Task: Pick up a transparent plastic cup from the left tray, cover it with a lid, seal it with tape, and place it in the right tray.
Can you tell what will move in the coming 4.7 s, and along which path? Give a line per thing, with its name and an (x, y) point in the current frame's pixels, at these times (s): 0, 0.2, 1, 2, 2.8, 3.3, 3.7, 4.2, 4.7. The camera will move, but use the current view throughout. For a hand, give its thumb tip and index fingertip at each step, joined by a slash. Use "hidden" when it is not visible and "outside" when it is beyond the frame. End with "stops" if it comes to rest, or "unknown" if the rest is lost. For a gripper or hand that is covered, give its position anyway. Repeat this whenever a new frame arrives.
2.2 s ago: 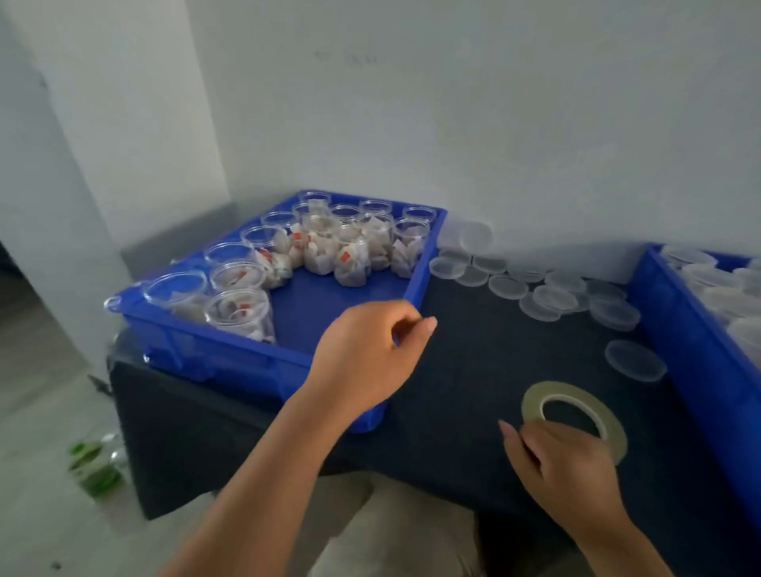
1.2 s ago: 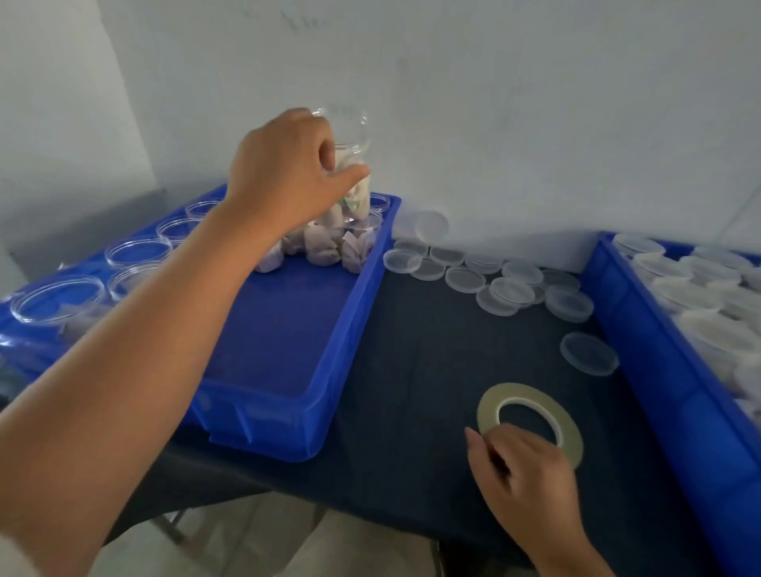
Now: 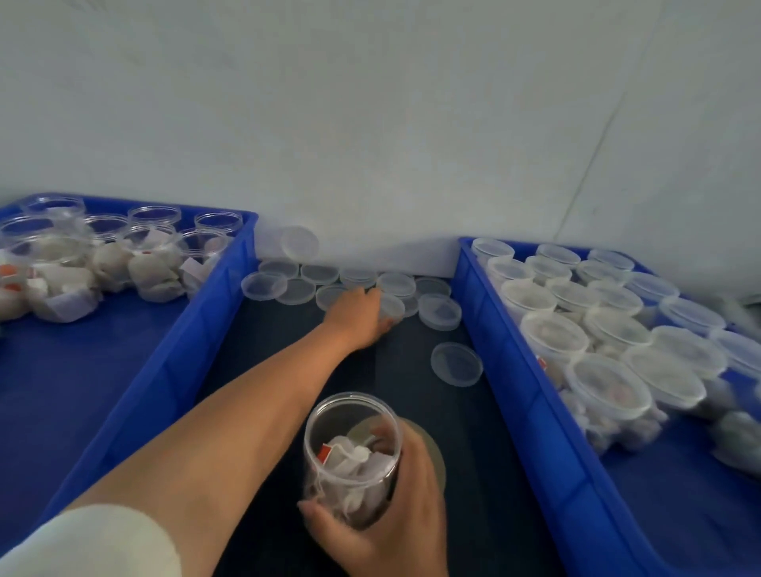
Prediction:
transparent plastic cup of sachets: (352, 464) (343, 466) (353, 471) outside (325, 550) (329, 525) (357, 546) (247, 565) outside
round translucent lid: (390, 308) (390, 308) (356, 305) (361, 498) (344, 478) (333, 465) (365, 476) (270, 459) (296, 486)
roll of clear yellowish tape: (404, 458) (404, 458) (404, 458) (404, 458) (404, 458) (404, 458) (404, 458) (424, 471) (439, 474)
left hand: (394, 316)/(372, 302) (378, 326)/(361, 294) (374, 326)/(351, 277) (418, 557)/(400, 484) (394, 446)/(338, 424) (397, 470)/(324, 390) (417, 493)/(373, 400) (321, 472)/(310, 403) (398, 517)/(366, 403)
right hand: (310, 516)/(343, 438) (298, 521)/(351, 428) (306, 509)/(363, 425) (299, 537)/(339, 457) (299, 519)/(341, 440) (295, 518)/(353, 437) (299, 517)/(368, 433) (361, 535)/(398, 504) (474, 483)/(444, 484)

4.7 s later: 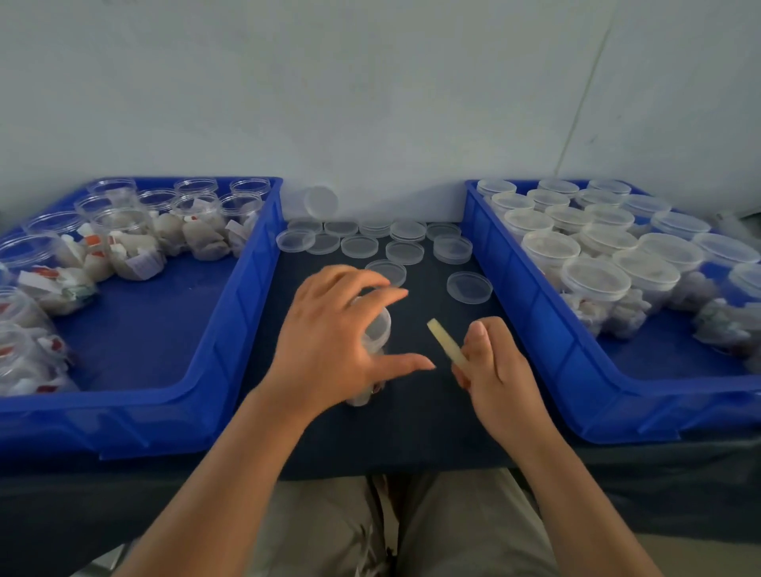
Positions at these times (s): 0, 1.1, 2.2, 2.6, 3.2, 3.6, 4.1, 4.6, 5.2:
transparent plastic cup of sachets: (363, 363) (363, 363) (363, 370) (355, 367) (352, 380) (367, 374) (344, 363) (355, 363) (351, 353)
roll of clear yellowish tape: (458, 353) (442, 344) (427, 352) (418, 355) (428, 345) (423, 343) (431, 351) (425, 351) (418, 350)
left hand: (428, 352)/(398, 291) (383, 354)/(375, 343) (380, 324)/(368, 288) (372, 321)/(359, 295) (355, 319)/(370, 317) (379, 313)/(353, 291) (345, 297)/(355, 311) (352, 296)/(357, 290) (372, 300)/(362, 302)
right hand: (479, 323)/(460, 342) (419, 365)/(413, 378) (387, 335)/(398, 361) (382, 347)/(379, 350) (396, 331)/(380, 315) (393, 332)/(394, 313) (406, 344)/(398, 310) (406, 335)/(399, 310) (409, 342)/(399, 307)

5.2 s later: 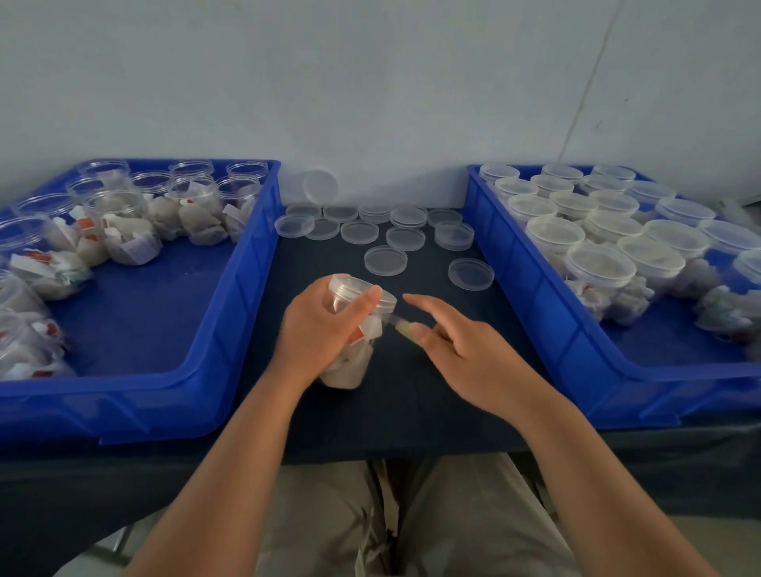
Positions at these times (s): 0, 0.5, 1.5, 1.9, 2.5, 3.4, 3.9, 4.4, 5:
transparent plastic cup of sachets: (354, 338) (359, 349) (356, 353) (359, 338) (359, 352) (355, 342) (347, 334) (347, 340) (357, 355)
round translucent lid: (363, 294) (378, 304) (371, 304) (367, 298) (375, 306) (369, 299) (345, 287) (343, 296) (354, 305)
roll of clear yellowish tape: (421, 335) (427, 329) (423, 328) (416, 334) (428, 330) (456, 322) (471, 318) (445, 340) (445, 342)
left hand: (376, 285)/(364, 287) (361, 280)/(365, 286) (352, 283)/(364, 285) (391, 298)/(349, 265) (357, 290)/(363, 271) (391, 312)/(366, 273) (361, 289)/(336, 267) (360, 306)/(331, 274) (329, 291)/(347, 282)
right hand: (413, 327)/(402, 291) (405, 323)/(398, 294) (403, 326)/(394, 298) (397, 331)/(397, 293) (403, 328)/(394, 298) (399, 331)/(398, 351) (442, 347)/(427, 323) (393, 376)/(403, 306) (365, 312)/(365, 275)

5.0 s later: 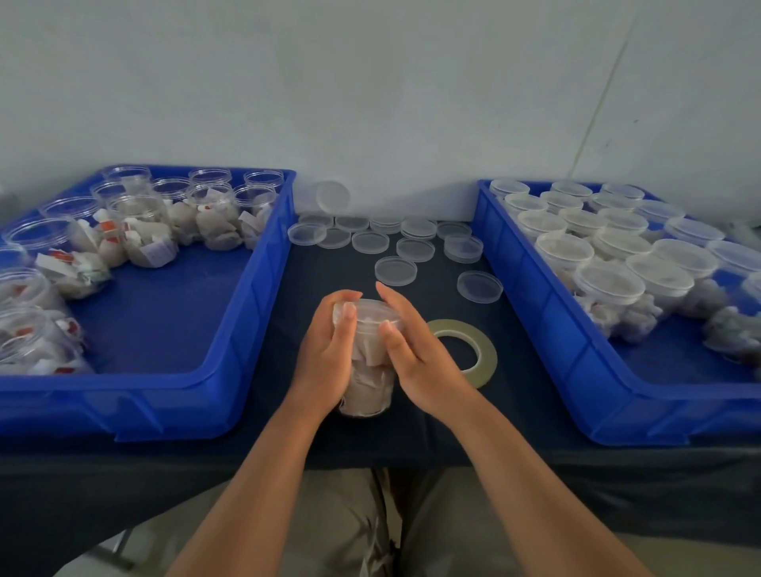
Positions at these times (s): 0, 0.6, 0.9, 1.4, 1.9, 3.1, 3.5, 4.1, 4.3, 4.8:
transparent plastic cup of sachets: (366, 363) (476, 298) (675, 275) (654, 342) (657, 336) stops
round translucent lid: (367, 314) (498, 265) (707, 234) (667, 310) (679, 298) stops
transparent plastic cup of sachets: (254, 218) (254, 218) (254, 218) (254, 218) (254, 218) (258, 216) (247, 181) (420, 337) (423, 334) (413, 333)
left hand: (345, 300)/(361, 292) (468, 246)/(476, 223) (654, 247)/(659, 236) (638, 333)/(603, 355) (611, 307)/(587, 333) (255, 235)/(256, 198) (264, 187)/(240, 182) (432, 359)/(407, 340) (386, 248)/(390, 249) (406, 277)/(388, 239)
right hand: (378, 321)/(378, 285) (461, 310)/(486, 217) (648, 278)/(700, 207) (635, 350)/(672, 292) (653, 265)/(688, 233) (381, 373)/(393, 396) (391, 358)/(400, 386) (380, 375)/(421, 302) (385, 365)/(434, 300) (378, 368)/(421, 296)

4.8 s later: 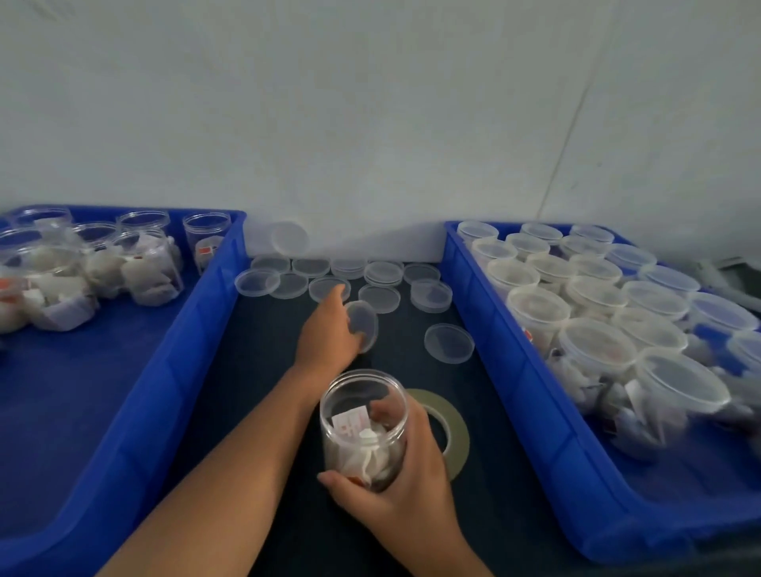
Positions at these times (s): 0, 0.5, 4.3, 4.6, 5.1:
transparent plastic cup of sachets: (364, 433) (347, 481) (330, 503) (260, 522) (273, 514)
round translucent lid: (359, 326) (331, 418) (329, 466) (275, 444) (290, 439)
left hand: (367, 337)/(346, 292) (368, 444)/(377, 346) (391, 501)/(317, 384) (328, 468)/(267, 366) (347, 460)/(284, 352)
right hand: (317, 486)/(374, 384) (311, 504)/(357, 401) (302, 542)/(342, 398) (384, 504)/(404, 417) (415, 457)/(426, 457)

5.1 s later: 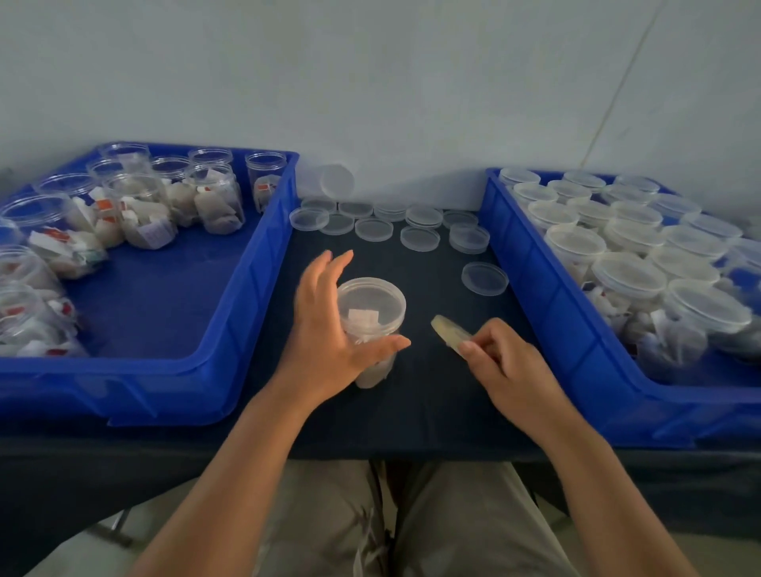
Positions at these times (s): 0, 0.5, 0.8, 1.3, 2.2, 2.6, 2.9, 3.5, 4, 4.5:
roll of clear yellowish tape: (460, 340) (434, 334) (451, 377) (448, 349) (441, 373) (436, 365) (432, 358) (424, 347) (424, 356) (428, 351)
transparent plastic cup of sachets: (371, 339) (371, 339) (371, 339) (367, 338) (368, 350) (356, 359) (356, 368) (365, 370) (349, 363) (352, 361)
left hand: (405, 336)/(352, 256) (426, 346)/(427, 328) (415, 350)/(418, 347) (398, 332)/(342, 272) (403, 314)/(361, 276) (378, 310)/(367, 296) (369, 312)/(373, 308) (392, 313)/(355, 276) (372, 307)/(361, 282) (364, 299)/(348, 287)
right hand: (459, 341)/(465, 350) (448, 347)/(438, 330) (434, 371)/(411, 351) (426, 340)/(413, 350) (411, 310)/(396, 335) (419, 324)/(403, 319) (416, 324)/(401, 315) (402, 331)/(398, 307) (431, 338)/(408, 314) (404, 335)/(396, 304)

